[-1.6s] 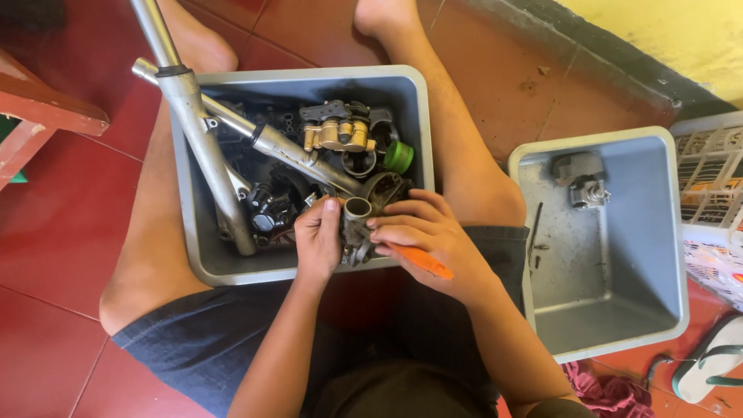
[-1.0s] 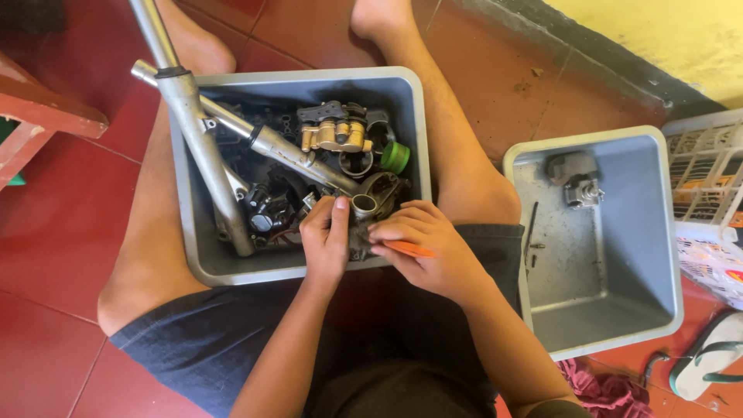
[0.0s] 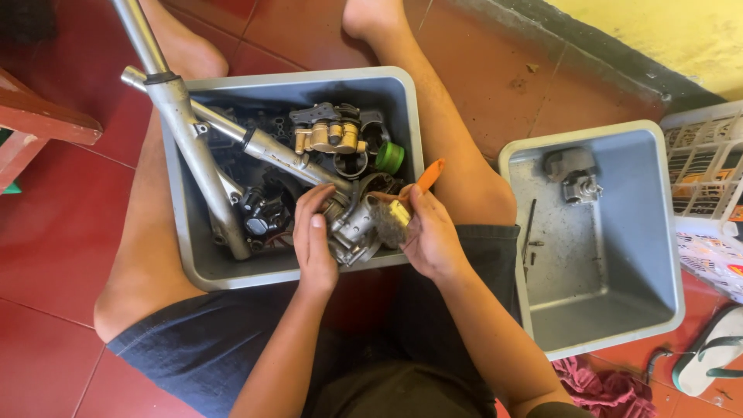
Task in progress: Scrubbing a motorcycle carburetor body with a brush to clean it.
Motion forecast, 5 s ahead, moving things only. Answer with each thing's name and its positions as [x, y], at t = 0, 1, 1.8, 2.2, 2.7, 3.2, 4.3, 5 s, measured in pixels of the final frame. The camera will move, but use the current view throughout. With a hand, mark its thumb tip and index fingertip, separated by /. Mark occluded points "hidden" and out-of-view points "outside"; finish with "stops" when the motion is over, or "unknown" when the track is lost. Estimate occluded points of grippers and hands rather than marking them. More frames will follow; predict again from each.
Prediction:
grey metal carburetor body: [355, 225] [352, 222] [353, 219] [348, 217] [346, 218] [346, 215] [327, 217] [312, 221]
orange-handled brush: [412, 199] [384, 248] [436, 181] [415, 195] [395, 212] [397, 212] [418, 206] [388, 218]
left hand: [316, 213]/[334, 185] [333, 206]/[336, 199] [339, 214]/[337, 203] [343, 220]/[336, 210] [340, 225]/[332, 217] [336, 222]/[330, 216] [296, 211]/[306, 204] [274, 217]/[290, 205]
right hand: [420, 187]/[403, 197] [356, 235]/[368, 230] [407, 185]/[410, 181] [382, 201]/[390, 196] [370, 225]/[374, 226] [372, 223]/[376, 224] [394, 207]/[392, 207] [362, 232]/[363, 229]

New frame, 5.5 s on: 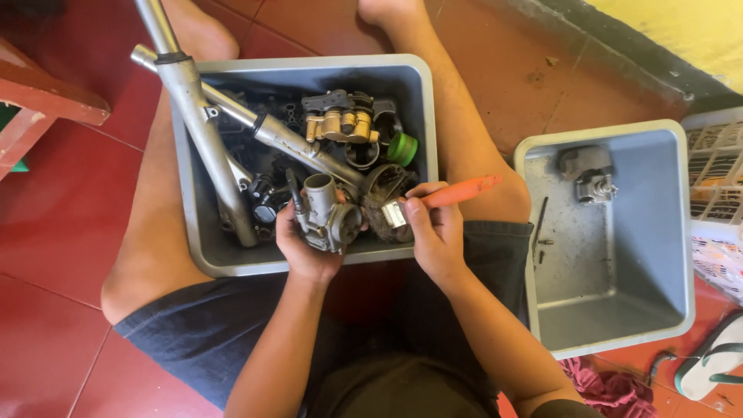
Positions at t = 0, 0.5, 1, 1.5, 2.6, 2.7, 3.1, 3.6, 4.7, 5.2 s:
grey metal carburetor body: [326, 215] [330, 224] [337, 230] [337, 199] [336, 200] [337, 204] [332, 204] [340, 210] [355, 204] [365, 200]
orange-handled brush: [432, 200] [420, 209] [432, 206] [437, 200] [445, 210] [443, 212] [432, 214] [403, 230] [455, 200] [451, 195]
left hand: [286, 200]/[314, 187] [295, 218]/[314, 205] [302, 240]/[321, 218] [317, 194]/[315, 196] [297, 191]/[320, 184] [300, 196]/[323, 188] [298, 195]/[329, 185] [326, 205]/[361, 194] [341, 195]/[364, 193] [385, 195]/[360, 187]
right hand: [411, 202]/[405, 199] [395, 215]/[396, 218] [408, 210]/[406, 211] [418, 199]/[407, 196] [422, 208]/[412, 207] [423, 210]/[412, 208] [404, 216]/[396, 212] [375, 234]/[378, 236] [429, 199]/[428, 203] [433, 195]/[428, 188]

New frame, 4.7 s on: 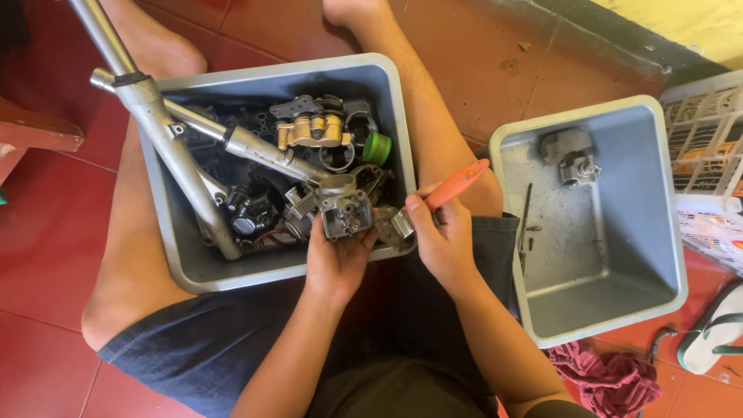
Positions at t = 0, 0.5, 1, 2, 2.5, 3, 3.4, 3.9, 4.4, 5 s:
grey metal carburetor body: [344, 209] [355, 204] [340, 208] [376, 223] stops
orange-handled brush: [434, 200] [431, 194] [393, 194] [558, 242] [550, 230] [585, 242] [583, 252] [488, 281] [429, 302] [447, 309]
small metal screw: [534, 229] [534, 229] [534, 229] hidden hidden [559, 225] [548, 234] [388, 255] [378, 261] [364, 269]
left hand: [322, 203]/[346, 198] [366, 199]/[342, 192] [339, 201]/[310, 197] [567, 225]/[564, 223] [536, 239]/[536, 232] [556, 221]/[551, 221] [544, 243]/[542, 228] [382, 259]/[389, 242] [349, 262]/[351, 252] [358, 273]/[366, 265]
right hand: [407, 201]/[407, 204] [412, 195]/[408, 188] [375, 212]/[386, 184] [550, 255]/[553, 249] [540, 240]/[548, 239] [567, 231]/[568, 219] [555, 246]/[556, 232] [488, 274]/[440, 237] [378, 294]/[403, 269] [399, 276]/[410, 268]

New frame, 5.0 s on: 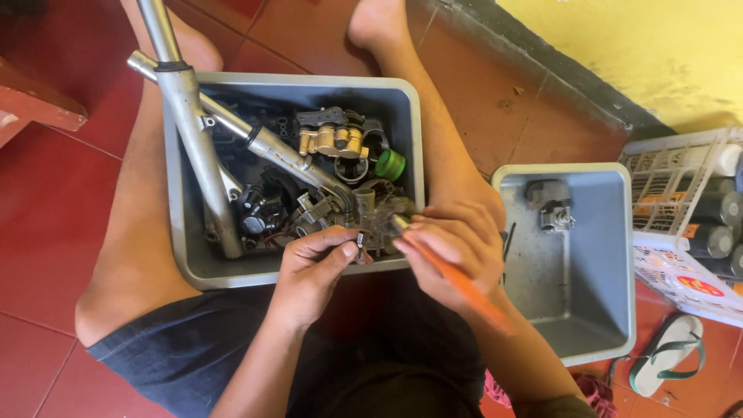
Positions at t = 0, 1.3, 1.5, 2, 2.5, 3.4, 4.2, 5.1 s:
orange-handled brush: [441, 267] [426, 301] [445, 265] [433, 244] [420, 287] [435, 272] [451, 230] [441, 224]
left hand: [355, 247]/[362, 239] [357, 241]/[359, 236] [358, 245]/[360, 234] [352, 238]/[360, 214] [354, 238]/[364, 219] [348, 239]/[341, 229] [347, 235]/[347, 233] [344, 234]/[344, 230]
right hand: [396, 240]/[407, 232] [372, 278]/[381, 268] [391, 254]/[408, 236] [392, 231]/[405, 221] [370, 270]/[379, 260] [383, 263]/[394, 249] [397, 217]/[410, 204] [392, 211]/[408, 202]

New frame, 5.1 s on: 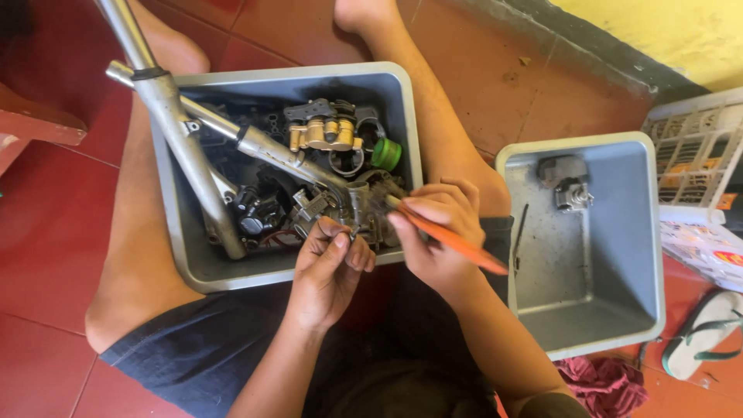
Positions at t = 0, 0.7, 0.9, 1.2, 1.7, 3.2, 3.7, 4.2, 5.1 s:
grey metal carburetor body: [365, 214] [365, 214] [365, 214] [365, 214] [365, 214] [283, 193] [286, 192] stops
orange-handled brush: [437, 232] [369, 126] [352, 111] [343, 124] [344, 114] [355, 139] stops
small metal screw: [353, 235] hidden hidden hidden [334, 156] [313, 207] [306, 207] [311, 205] [311, 198]
left hand: [340, 237]/[341, 233] [312, 158]/[320, 153] [308, 139]/[311, 138] [310, 139]/[318, 141] [326, 161]/[334, 158] [225, 183]/[298, 162] [231, 188]/[299, 163] stops
right hand: [388, 217]/[404, 209] [346, 153]/[356, 157] [337, 139]/[345, 146] [335, 161]/[349, 166] [337, 166]/[338, 148] [310, 219]/[320, 207] [317, 206]/[310, 206] [320, 201]/[314, 202] [311, 211]/[315, 195]

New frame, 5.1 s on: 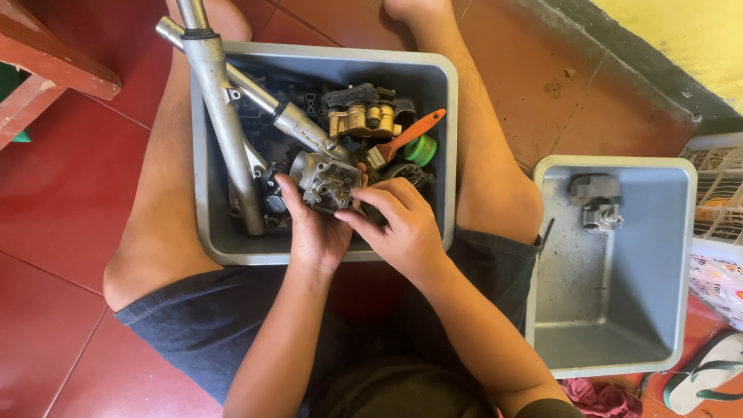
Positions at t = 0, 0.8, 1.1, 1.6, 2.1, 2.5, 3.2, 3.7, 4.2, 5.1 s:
grey metal carburetor body: [326, 182] [325, 184] [320, 193] [322, 214] [322, 206] [317, 203] [322, 199] [297, 192] [303, 194] [324, 197]
small metal screw: [348, 194] [342, 200] [389, 203] [366, 233] [353, 221] [350, 214] [360, 209] hidden hidden [354, 205]
left hand: [269, 170]/[337, 156] [270, 171]/[334, 158] [282, 182]/[310, 138] [282, 215]/[319, 153] [276, 205]/[312, 147] [276, 194]/[305, 147] [288, 197]/[306, 150] [253, 187]/[277, 141] [258, 188]/[283, 143] [277, 182]/[312, 152]
right hand: [345, 207]/[353, 191] [344, 200]/[343, 195] [388, 207]/[395, 199] [364, 239]/[371, 228] [356, 223]/[357, 217] [354, 216]/[356, 210] [353, 211]/[362, 212] [395, 183]/[398, 175] [373, 209]/[376, 191] [359, 204]/[355, 201]

